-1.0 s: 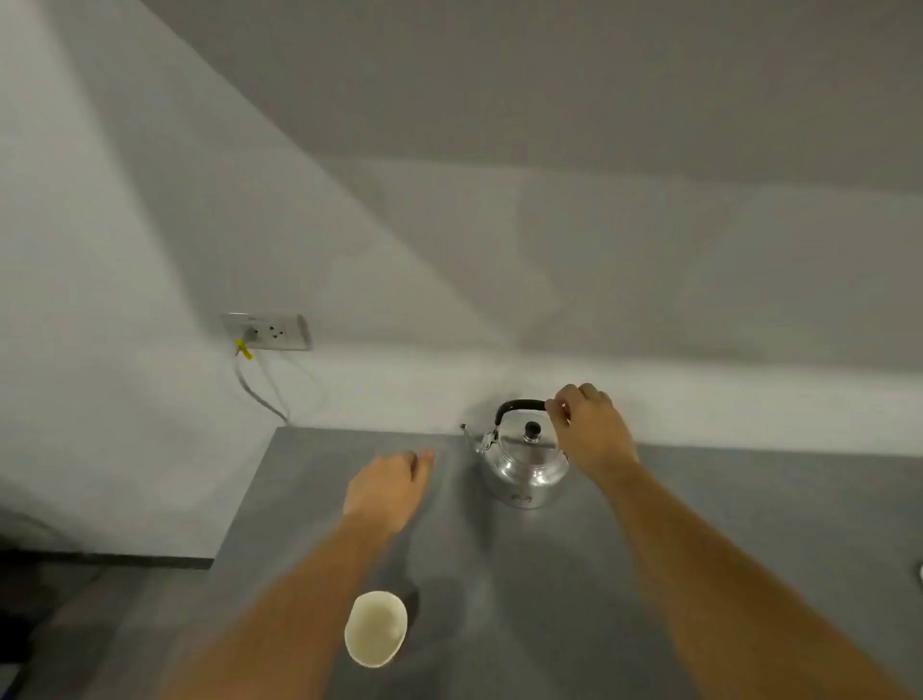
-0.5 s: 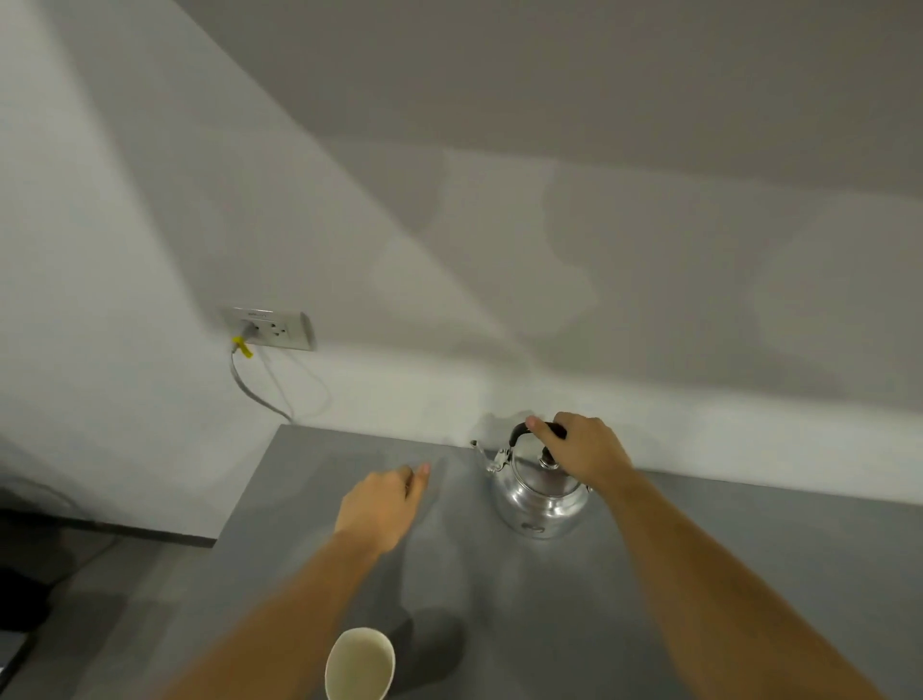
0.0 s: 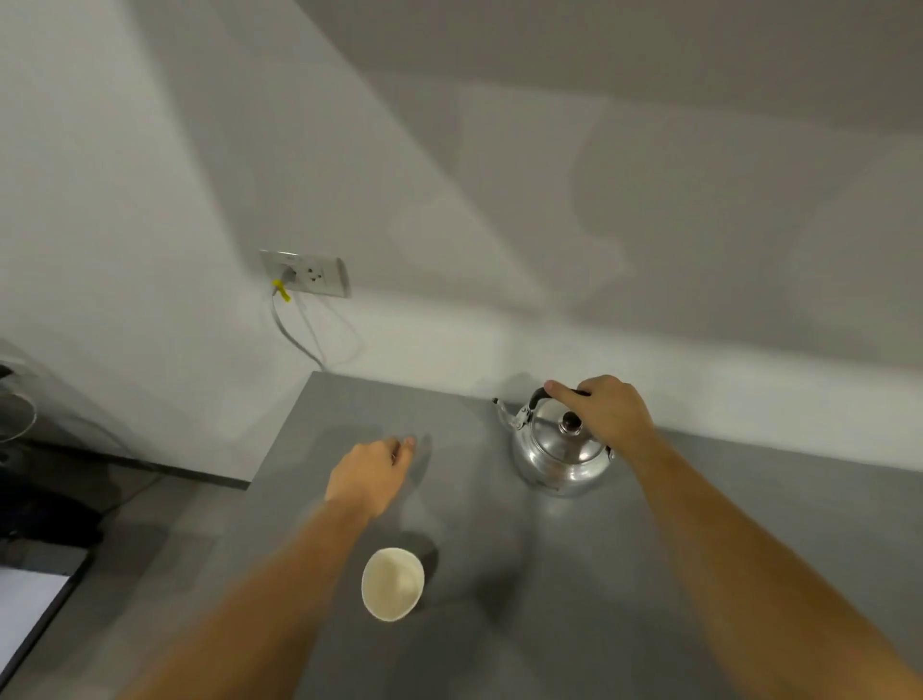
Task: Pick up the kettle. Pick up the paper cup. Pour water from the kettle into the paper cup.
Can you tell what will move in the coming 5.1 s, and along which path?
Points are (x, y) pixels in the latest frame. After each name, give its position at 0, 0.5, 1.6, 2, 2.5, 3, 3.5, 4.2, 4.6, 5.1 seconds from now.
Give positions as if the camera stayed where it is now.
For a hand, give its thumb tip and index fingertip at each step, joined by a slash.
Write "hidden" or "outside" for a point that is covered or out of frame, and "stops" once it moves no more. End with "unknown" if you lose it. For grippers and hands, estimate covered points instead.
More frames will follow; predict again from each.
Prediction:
silver metal kettle with black handle: (560, 446) (537, 532) (494, 639) (493, 636) (493, 627) (494, 623) (497, 616) stops
left hand: (410, 437)/(393, 475) (352, 512)/(353, 531) (420, 617)/(399, 557) stops
right hand: (547, 381)/(590, 419) (525, 444)/(569, 490) (432, 558)/(504, 588) (416, 552)/(480, 571) (412, 553)/(462, 570) (400, 548)/(450, 563) (399, 543)/(440, 557) (397, 544)/(432, 555) stops

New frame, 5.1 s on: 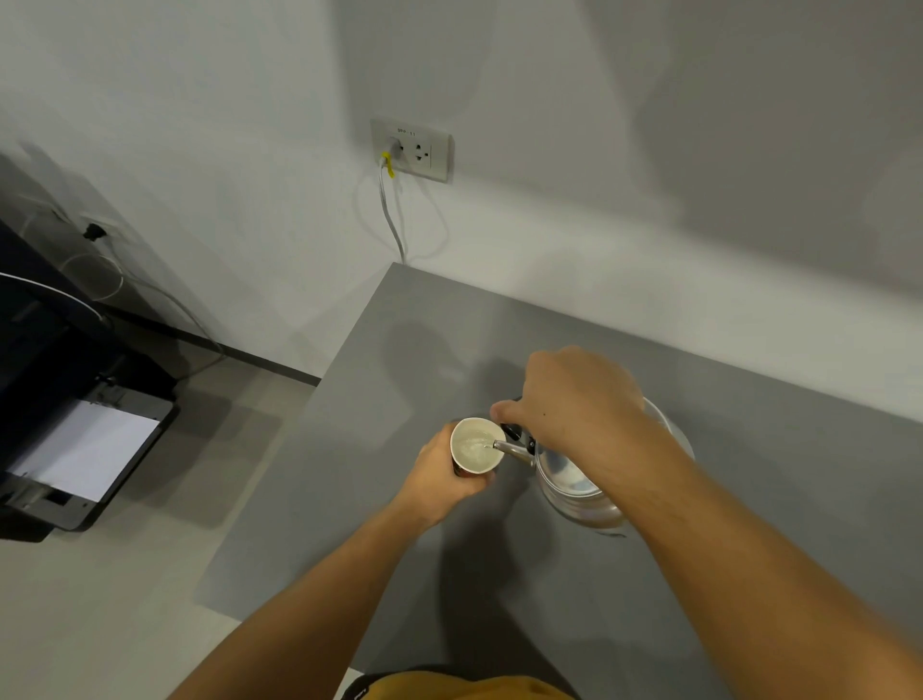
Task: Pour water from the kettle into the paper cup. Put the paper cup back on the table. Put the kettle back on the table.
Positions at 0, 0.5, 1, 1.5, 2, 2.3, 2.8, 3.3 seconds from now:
silver metal kettle with black handle: (603, 463) (601, 473) (600, 480) (601, 475) (611, 511) (626, 516) (653, 403) (632, 342)
left hand: (497, 477)/(485, 429) (498, 477)/(488, 429) (495, 476)/(485, 432) (492, 479)/(481, 435) (469, 492)/(465, 445) (445, 470)/(449, 445) (472, 370)/(467, 370) (508, 338)/(504, 340)
right hand: (507, 398)/(544, 405) (515, 403)/(556, 415) (527, 409)/(586, 431) (567, 433)/(598, 459) (611, 458)/(645, 503) (633, 460)/(687, 524) (659, 345)/(704, 393) (631, 287)/(684, 316)

